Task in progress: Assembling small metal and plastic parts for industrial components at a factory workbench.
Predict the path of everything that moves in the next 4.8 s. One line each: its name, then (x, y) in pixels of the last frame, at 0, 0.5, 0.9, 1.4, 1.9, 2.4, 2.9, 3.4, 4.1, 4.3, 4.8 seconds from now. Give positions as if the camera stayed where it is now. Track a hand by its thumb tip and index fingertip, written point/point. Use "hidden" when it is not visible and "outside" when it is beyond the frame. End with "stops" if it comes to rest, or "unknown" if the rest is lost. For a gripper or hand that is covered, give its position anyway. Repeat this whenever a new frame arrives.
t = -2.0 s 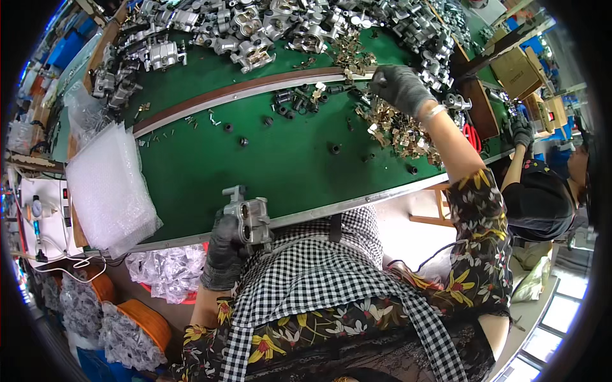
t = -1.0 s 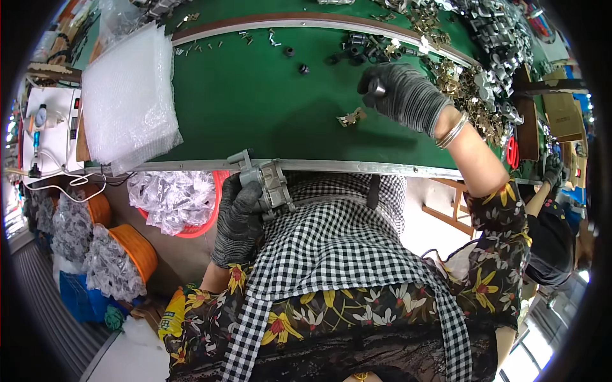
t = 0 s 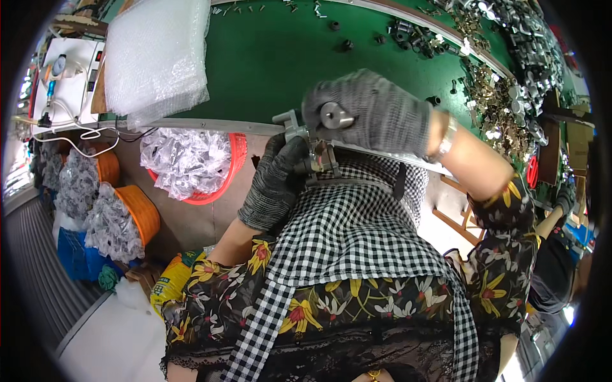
silver cast brake caliper body: (314, 151) (314, 152) (316, 149) (316, 156) (314, 147) (311, 143) (306, 149) (358, 103) (381, 69) (387, 59) hidden
steel rod punch tool: (334, 116) (310, 128) (312, 126) (372, 111) (328, 96) (346, 103) (376, 115) (428, 141) (491, 137) (496, 137) (481, 142)
small brass spring clip: (318, 153) (320, 154) (320, 148) (320, 146) (320, 143) (312, 130) hidden hidden hidden (385, 61) hidden
left hand: (301, 139)/(305, 131) (293, 138)/(311, 134) (302, 144)/(307, 134) (290, 121)/(315, 131) (293, 135)/(317, 134) (292, 127)/(313, 121) (281, 133)/(300, 131) (350, 145)/(348, 100) (391, 79)/(377, 52) (396, 38)/(392, 37) unknown
right hand: (330, 127)/(316, 113) (319, 125)/(302, 113) (317, 126)/(299, 109) (307, 125)/(292, 115) (316, 111)/(309, 87) (355, 141)/(317, 127) (300, 158)/(271, 128) (546, 135)/(492, 152) (492, 113)/(476, 128) (493, 115)/(471, 127) (478, 125)/(463, 124)

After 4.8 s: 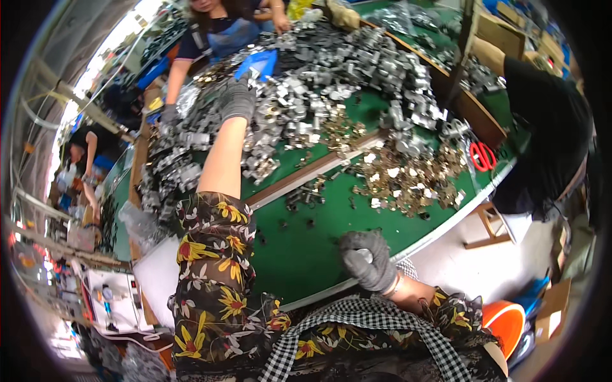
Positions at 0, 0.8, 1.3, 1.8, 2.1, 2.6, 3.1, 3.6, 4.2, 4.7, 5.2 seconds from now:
silver cast brake caliper body: hidden (397, 113) (333, 158) (285, 271) (259, 281) (294, 294) (290, 298) (295, 309) (299, 321) (296, 315) (294, 315)
steel rod punch tool: (363, 256) (367, 266) (370, 255) (333, 289) (325, 312) (311, 303) (298, 294) (285, 285) (294, 299) (328, 260) (324, 262)
small brass spring clip: hidden hidden hidden hidden hidden hidden hidden (292, 307) (308, 317) (305, 312) (301, 312)
left hand: (257, 88)/(249, 74) (397, 114)/(380, 112) (323, 181)/(326, 162) (265, 279)/(254, 257) (265, 290)/(275, 264) (275, 297)/(298, 282) (278, 299)/(296, 289) (273, 298)/(296, 293) (276, 307)/(295, 303) (273, 301)/(292, 299) (269, 301)/(288, 300)
right hand: (345, 256)/(346, 256) (344, 270)/(347, 268) (359, 207)/(349, 205) (287, 257)/(300, 270) (271, 286)/(283, 296) (371, 171)/(370, 167) (365, 175)/(360, 172) (288, 291)/(282, 288) (302, 303)/(294, 299) (296, 296)/(284, 289) (287, 300)/(280, 291)

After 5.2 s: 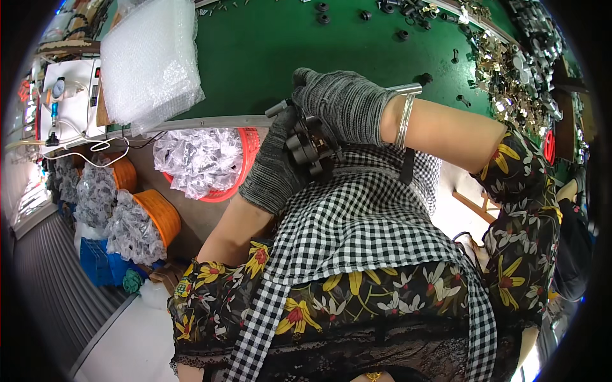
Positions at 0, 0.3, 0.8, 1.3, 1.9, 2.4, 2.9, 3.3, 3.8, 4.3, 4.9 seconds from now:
silver cast brake caliper body: (310, 141) (315, 138) (321, 142) (325, 143) (325, 144) (355, 10) hidden hidden hidden hidden hidden
silver cast brake caliper body: hidden hidden hidden hidden hidden hidden hidden hidden hidden outside (409, 29)
steel rod punch tool: (392, 92) (398, 90) hidden hidden (487, 89) (487, 113) (496, 117) (506, 133) (507, 151) (506, 141) (504, 125)
small brass spring clip: (322, 141) (327, 138) hidden hidden (330, 137) (360, 9) hidden hidden hidden hidden hidden
left hand: (288, 106)/(310, 117) (290, 102)/(317, 115) (286, 113)/(321, 114) (293, 117)/(317, 118) (277, 134)/(316, 131) outside unknown
right hand: (314, 115)/(307, 99) (319, 110)/(310, 96) (418, 38)/(347, 68) (277, 105)/(262, 106) unknown

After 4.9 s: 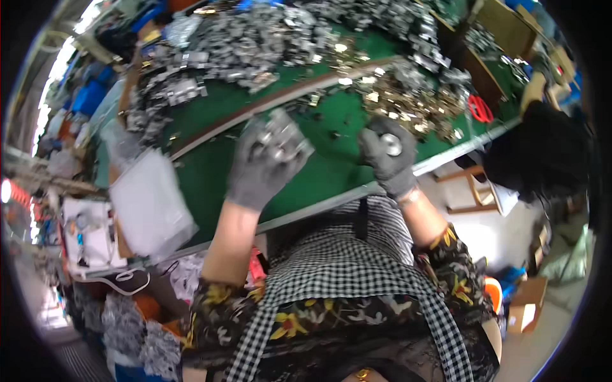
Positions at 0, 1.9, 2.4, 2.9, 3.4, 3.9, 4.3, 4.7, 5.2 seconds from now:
silver cast brake caliper body: (284, 138) (290, 195) (293, 199) (271, 208) (277, 178) (288, 196) (284, 241) stops
steel rod punch tool: (390, 144) (436, 99) (412, 101) (387, 104) (379, 107) (295, 143) (268, 215) (274, 222) (316, 180)
small brass spring clip: hidden hidden hidden hidden hidden (287, 178) (285, 237) stops
left hand: (262, 126)/(277, 124) (280, 181)/(291, 182) (278, 193)/(297, 185) (252, 202)/(269, 193) (252, 167)/(274, 163) (265, 179)/(289, 178) (256, 223)/(277, 224) (256, 224)/(276, 220) (259, 225)/(271, 217)
right hand: (357, 136)/(364, 135) (396, 80)/(404, 80) (321, 93)/(331, 87) (323, 84)/(330, 77) (316, 94)/(317, 92) (287, 166)/(286, 156) (269, 225)/(257, 222) (273, 220)/(258, 217) (266, 221)/(256, 220)

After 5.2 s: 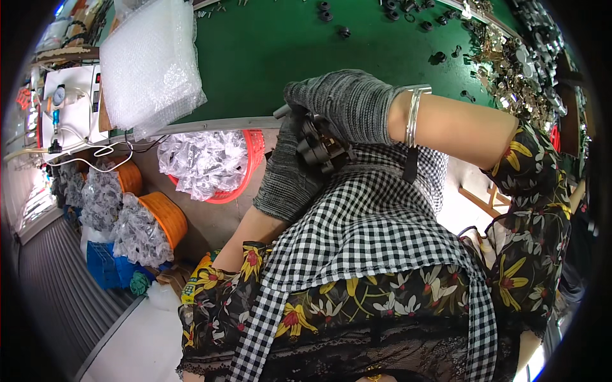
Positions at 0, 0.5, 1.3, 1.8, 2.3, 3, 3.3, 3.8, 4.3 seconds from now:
silver cast brake caliper body: (321, 144) (329, 134) (330, 141) (320, 139) (305, 134) hidden hidden hidden hidden
steel rod punch tool: (402, 91) (419, 84) (355, 87) (360, 93) (441, 105) (497, 121) (487, 115) (494, 128) (504, 131)
small brass spring clip: (332, 141) (338, 130) hidden hidden (308, 136) hidden hidden hidden hidden
left hand: (299, 111)/(318, 105) (304, 102)/(328, 104) (297, 98)/(321, 101) (304, 98)/(327, 102) (263, 103)/(300, 95) unknown
right hand: (313, 109)/(298, 102) (303, 92)/(302, 94) (282, 91)/(289, 97) (306, 99)/(288, 94) (501, 74)/(486, 85) (472, 100)/(476, 97) (468, 97)/(469, 103) (485, 107)/(479, 109) (497, 108)/(490, 111)

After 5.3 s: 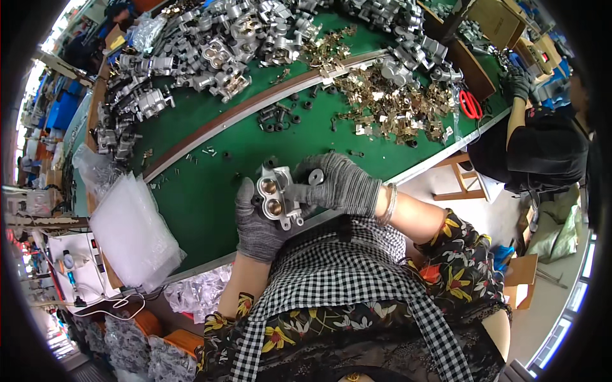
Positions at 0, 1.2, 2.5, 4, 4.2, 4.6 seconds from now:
silver cast brake caliper body: (277, 196) (272, 217) (277, 248) (260, 247) (243, 217) (190, 26)
steel rod punch tool: (316, 178) (323, 106) (262, 226) (249, 236) (309, 208) (383, 168)
small brass spring clip: hidden (301, 155) (279, 246) (260, 242) (244, 214) hidden
left hand: (240, 182)/(280, 170) (246, 210)/(274, 199) (246, 241)/(262, 231) (226, 248)/(246, 237) (210, 209)/(236, 196) (207, 20)/(204, 22)
right hand: (292, 180)/(298, 179) (300, 139)/(298, 128) (257, 227)/(249, 224) (252, 165)/(270, 205) (335, 160)/(321, 151) (353, 157)/(355, 167)

